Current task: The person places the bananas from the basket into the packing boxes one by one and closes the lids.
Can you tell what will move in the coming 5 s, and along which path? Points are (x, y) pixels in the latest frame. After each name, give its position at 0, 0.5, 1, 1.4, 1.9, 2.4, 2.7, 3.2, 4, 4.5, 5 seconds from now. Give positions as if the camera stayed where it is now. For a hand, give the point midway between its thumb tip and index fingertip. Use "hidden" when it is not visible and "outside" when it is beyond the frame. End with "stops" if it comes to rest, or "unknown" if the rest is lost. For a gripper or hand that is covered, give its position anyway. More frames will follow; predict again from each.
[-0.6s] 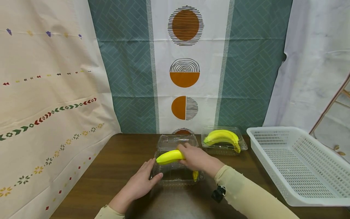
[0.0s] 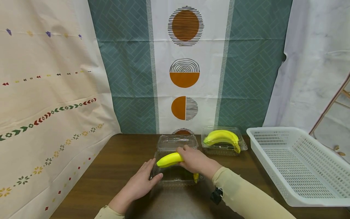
right hand: (176, 161) (176, 161) (175, 161) (175, 160) (175, 158) (176, 156) (182, 154) (190, 151) (197, 151) stops

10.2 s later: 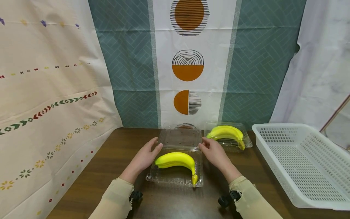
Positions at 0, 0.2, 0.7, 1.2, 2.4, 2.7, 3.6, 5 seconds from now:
clear plastic clamshell box: (177, 160) (177, 160) (177, 161) (177, 159) (177, 156) (178, 156) (179, 154) (180, 153)

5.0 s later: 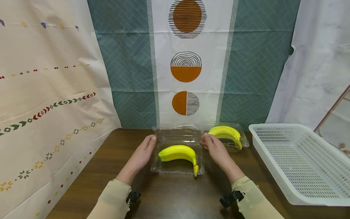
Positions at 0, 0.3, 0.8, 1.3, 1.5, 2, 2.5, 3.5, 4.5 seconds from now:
left hand: (154, 137) (153, 137) (152, 139) (151, 141) (151, 142) (151, 147) (152, 152) (154, 162) (152, 164)
right hand: (201, 136) (202, 137) (203, 139) (204, 141) (203, 143) (202, 145) (203, 150) (200, 158) (199, 160)

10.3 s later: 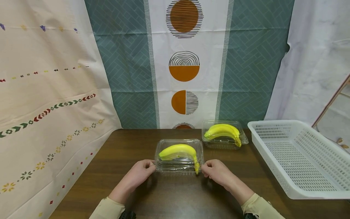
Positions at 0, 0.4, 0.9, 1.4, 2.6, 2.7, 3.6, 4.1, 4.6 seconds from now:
left hand: (152, 171) (153, 171) (153, 172) (153, 171) (153, 161) (153, 159) (161, 161) (166, 168) (168, 171)
right hand: (202, 173) (201, 171) (202, 172) (202, 173) (202, 162) (202, 161) (196, 166) (193, 172) (191, 174)

